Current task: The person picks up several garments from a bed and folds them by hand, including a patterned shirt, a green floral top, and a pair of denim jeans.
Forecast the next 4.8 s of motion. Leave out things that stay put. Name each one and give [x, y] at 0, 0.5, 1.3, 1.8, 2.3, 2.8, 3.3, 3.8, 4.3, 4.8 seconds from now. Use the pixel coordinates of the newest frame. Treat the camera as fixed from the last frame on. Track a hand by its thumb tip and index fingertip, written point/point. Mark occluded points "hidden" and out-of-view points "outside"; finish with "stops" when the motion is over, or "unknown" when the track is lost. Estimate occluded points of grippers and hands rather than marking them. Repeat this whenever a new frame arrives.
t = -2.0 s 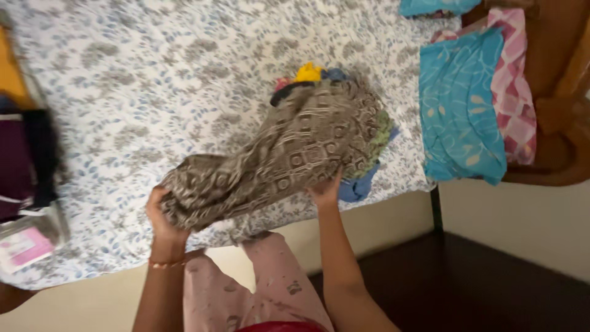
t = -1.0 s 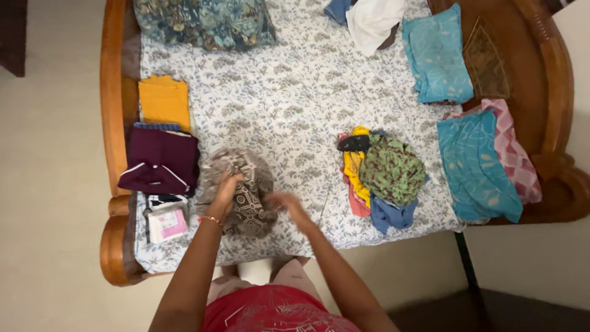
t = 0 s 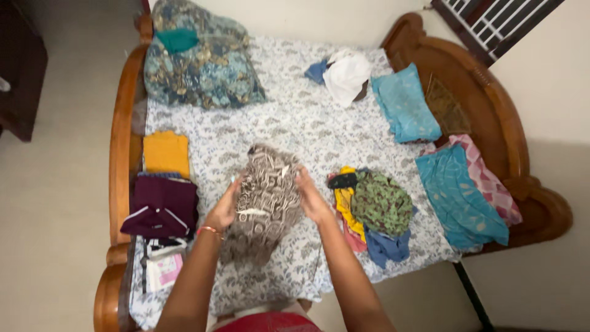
brown geometric patterned garment: [265, 201] [259, 187] [277, 206] [256, 193] [268, 178] [267, 188] [274, 216] [218, 204] [231, 204] [244, 227]
left hand: [240, 183]/[247, 175] [231, 155]/[221, 140] [228, 170]/[222, 149] [176, 139]/[183, 124] [173, 126]/[166, 108] [171, 136]/[164, 122] [220, 191]/[220, 186] [215, 157]/[223, 160] [181, 141]/[190, 137] [183, 179]/[188, 167]
right hand: [298, 180]/[295, 170] [305, 158]/[310, 155] [356, 145]/[360, 136] [367, 189]/[364, 178] [408, 146]/[405, 141] [386, 170]/[388, 172] [339, 187]/[335, 182] [278, 217]/[286, 182] [286, 203]/[288, 193] [341, 234]/[340, 217]

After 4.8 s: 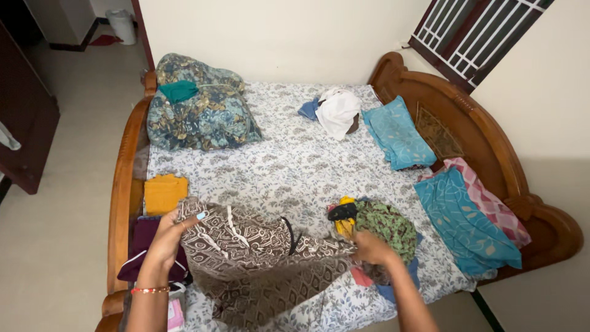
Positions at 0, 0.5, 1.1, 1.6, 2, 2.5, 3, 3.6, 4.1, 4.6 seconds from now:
brown geometric patterned garment: [258, 263] [286, 230] [272, 245] [266, 231] [309, 254] [325, 251] [333, 248] [273, 292] [277, 251] [275, 250]
left hand: [198, 219]/[202, 207] [208, 207]/[213, 207] [188, 189]/[192, 182] [132, 172]/[147, 174] [203, 197]/[214, 205] [272, 245]/[273, 247] [254, 219]/[255, 219] [201, 256]/[200, 250] [205, 220]/[206, 217] [203, 209]/[203, 207]
right hand: [355, 263]/[352, 246] [368, 218]/[346, 213] [337, 203]/[329, 205] [362, 190]/[356, 192] [375, 182]/[369, 180] [395, 192]/[385, 167] [425, 185]/[423, 159] [342, 252]/[338, 251] [348, 218]/[344, 219] [363, 208]/[361, 213]

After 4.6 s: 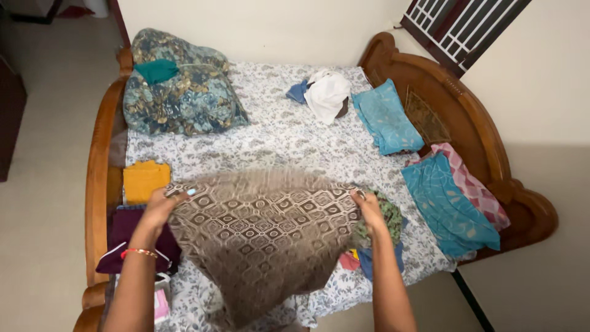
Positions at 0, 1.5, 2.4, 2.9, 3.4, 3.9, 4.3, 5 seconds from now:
brown geometric patterned garment: [263, 235] [260, 262] [265, 227] [261, 151] [275, 241] [280, 306] [278, 308] [261, 308]
left hand: [188, 195]/[188, 193] [180, 241]/[177, 246] [172, 181]/[168, 173] [148, 148]/[140, 131] [205, 322]/[210, 309] outside outside outside
right hand: [350, 193]/[349, 198] [350, 223]/[354, 220] [363, 176]/[366, 170] [382, 138]/[382, 135] [366, 265]/[364, 258] outside outside [338, 331]/outside

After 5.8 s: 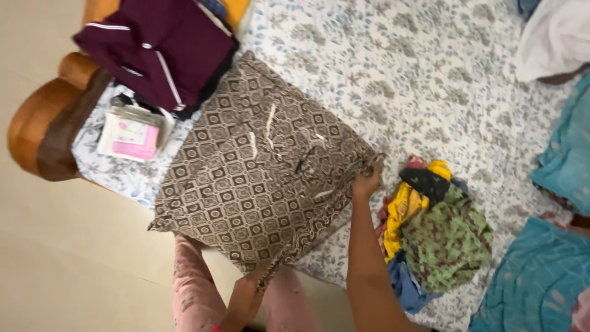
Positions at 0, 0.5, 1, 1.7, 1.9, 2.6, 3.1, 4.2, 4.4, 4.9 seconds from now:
brown geometric patterned garment: [263, 171] [235, 168] [235, 168] [260, 209] [269, 225] [320, 144] [286, 152] [292, 164] [292, 162] [288, 167]
left hand: [263, 284]/[268, 268] [160, 244]/[165, 242] [210, 248]/[204, 245] [189, 264]/[188, 251] [173, 226]/[181, 220] [196, 122]/[200, 105] [201, 167]/[205, 156] [236, 105]/[245, 95] [229, 106]/[238, 101] [227, 113]/[234, 110]
right hand: [358, 165]/[374, 156] [224, 111]/[236, 83] [305, 131]/[315, 130] [351, 202]/[362, 192] [369, 244]/[385, 234] [398, 234]/[411, 232] [324, 235]/[337, 223] [353, 177]/[363, 146] [361, 172]/[366, 142] [373, 176]/[372, 168]

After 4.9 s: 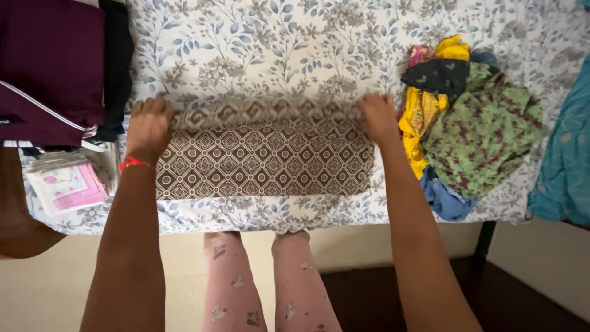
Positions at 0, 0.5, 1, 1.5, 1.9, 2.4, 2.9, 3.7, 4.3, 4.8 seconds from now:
brown geometric patterned garment: [265, 149] [258, 163] [255, 172] [257, 168] [255, 165] [257, 167] [218, 188] [200, 181] [218, 157] outside
left hand: [167, 122]/[173, 113] [159, 166]/[161, 158] [249, 184]/[248, 159] [168, 196]/[156, 180] [147, 171]/[144, 171] [160, 180]/[151, 175] [150, 180]/[187, 180] [171, 172]/[157, 167] [181, 148]/[184, 150] outside
right hand: [363, 115]/[359, 107] [352, 180]/[352, 165] [273, 182]/[271, 160] [349, 175]/[368, 161] [348, 171]/[363, 163] [358, 174]/[365, 162] [188, 228]/[209, 190] [231, 181]/[228, 158] [268, 158]/[279, 143] outside

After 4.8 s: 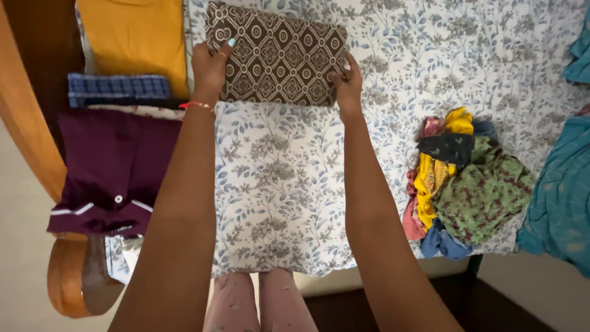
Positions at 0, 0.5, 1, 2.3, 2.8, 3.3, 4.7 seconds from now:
green floral top: [484, 192] [484, 192] [484, 192] [387, 264] [345, 237] [293, 309] [277, 310]
left hand: [230, 46]/[223, 48] [259, 113]/[243, 83] [309, 213]/[308, 202] [413, 289]/[431, 287] outside/[332, 310] outside outside
right hand: [333, 77]/[346, 55] [303, 125]/[314, 100] [386, 198]/[413, 193] outside outside/[462, 320] outside outside

